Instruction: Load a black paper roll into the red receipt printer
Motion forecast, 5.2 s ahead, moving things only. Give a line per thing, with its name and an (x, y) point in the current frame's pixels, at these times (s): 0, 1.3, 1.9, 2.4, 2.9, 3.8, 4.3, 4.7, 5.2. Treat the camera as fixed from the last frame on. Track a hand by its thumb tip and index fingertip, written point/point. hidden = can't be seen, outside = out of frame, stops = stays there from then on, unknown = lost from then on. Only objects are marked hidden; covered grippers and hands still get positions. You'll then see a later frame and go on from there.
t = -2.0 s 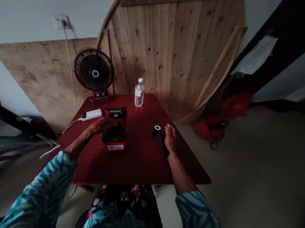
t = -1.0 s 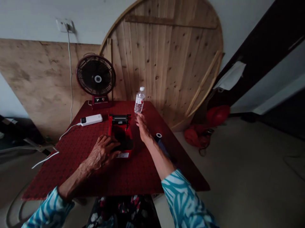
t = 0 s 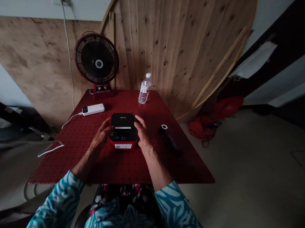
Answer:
red receipt printer with black lid: (123, 132) (123, 132) (124, 132) (126, 131) (128, 131) (130, 132) (129, 131) (133, 132) (133, 132)
black paper roll: hidden (123, 121) (123, 121) (123, 121) hidden hidden (91, 121) (88, 127) (89, 127)
left hand: (113, 127)/(113, 118) (111, 132)/(111, 119) (120, 123)/(125, 122) (119, 117)/(120, 120) (120, 120)/(122, 122) (120, 124)/(124, 123) (92, 123)/(88, 120) (89, 127)/(87, 123) (97, 130)/(99, 126)
right hand: (134, 122)/(134, 117) (139, 125)/(133, 123) (136, 124)/(131, 123) (136, 124)/(131, 122) (135, 125)/(131, 122) (134, 125)/(131, 122) (134, 125)/(131, 122) (143, 124)/(142, 118) (158, 128)/(159, 125)

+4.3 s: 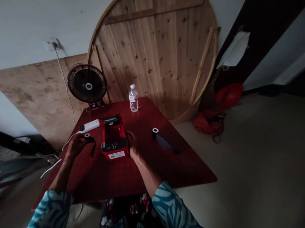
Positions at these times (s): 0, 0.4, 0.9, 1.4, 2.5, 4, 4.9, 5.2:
black paper roll: (155, 133) (155, 133) (154, 133) (110, 142) hidden hidden hidden hidden
left hand: (89, 139)/(86, 137) (87, 144)/(85, 141) (89, 146)/(92, 141) (106, 147)/(109, 138) (114, 145)/(116, 140) (107, 137)/(106, 132) (106, 145)/(108, 133) (105, 145)/(107, 133)
right hand: (128, 135)/(125, 132) (134, 132)/(132, 127) (150, 133)/(150, 130) (121, 142)/(118, 132) (135, 139)/(132, 136) (125, 131)/(124, 128) (129, 135)/(126, 133) (129, 135)/(126, 133)

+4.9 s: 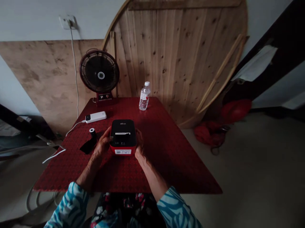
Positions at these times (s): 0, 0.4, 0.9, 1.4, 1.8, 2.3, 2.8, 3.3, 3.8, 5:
black paper roll: (93, 134) (93, 134) (93, 134) (93, 134) (93, 134) (93, 134) (93, 134) (92, 133) (120, 126) hidden
black paper roll: hidden hidden (123, 130) (126, 130) (130, 130) (136, 129) (166, 128) (165, 135) stops
left hand: (114, 138)/(116, 126) (113, 138)/(115, 126) (113, 138)/(114, 126) (121, 128)/(124, 131) (119, 129)/(123, 130) (136, 136)/(133, 129) (92, 127)/(93, 123) (94, 135)/(93, 131) (118, 130)/(122, 123) unknown

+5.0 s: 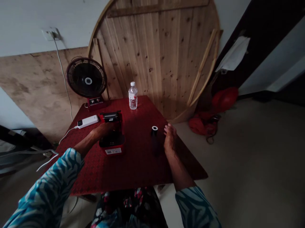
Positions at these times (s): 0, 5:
right hand: (167, 126)/(167, 124) (128, 130)/(123, 129)

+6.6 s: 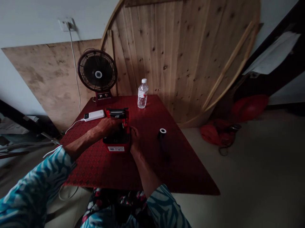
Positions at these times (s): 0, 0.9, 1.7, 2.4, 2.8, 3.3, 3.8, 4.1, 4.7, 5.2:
black paper roll: (120, 126) (92, 133) stops
black paper roll: (162, 134) (162, 134) (163, 134) (130, 140) (112, 156) (114, 147) (117, 127) (118, 127) hidden hidden
left hand: (116, 127)/(121, 125) (89, 133)/(90, 127) (88, 132)/(90, 127) (80, 131)/(83, 129) (105, 156)/(114, 145) (108, 155)/(117, 150) (113, 129)/(117, 125) (113, 128)/(118, 127) (117, 129)/(120, 129) (114, 135)/(117, 136)
right hand: (131, 129)/(128, 127) (132, 130)/(133, 125) (161, 137)/(162, 128) (133, 141)/(132, 130) (109, 160)/(107, 151) (114, 155)/(111, 139) (147, 132)/(145, 129) (145, 134)/(142, 132) stops

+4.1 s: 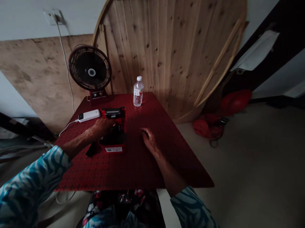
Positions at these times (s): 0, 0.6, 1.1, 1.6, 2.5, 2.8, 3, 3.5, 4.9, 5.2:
black paper roll: (114, 127) hidden hidden hidden hidden hidden hidden hidden (116, 122) (122, 126)
left hand: (110, 128)/(114, 126) (114, 129)/(117, 128) (111, 136)/(114, 137) (111, 143)/(113, 142) (105, 132)/(106, 121) (103, 133)/(107, 124) (103, 136)/(106, 126) (102, 136)/(104, 127) (114, 127)/(115, 122) (121, 135)/(124, 126)
right hand: (142, 132)/(139, 130) (142, 133)/(139, 131) (142, 134)/(138, 131) (127, 109)/(125, 107) (125, 126)/(126, 120) (129, 128)/(125, 125) (129, 129)/(125, 126) (129, 129)/(125, 126) (130, 127)/(128, 124) (124, 131)/(125, 120)

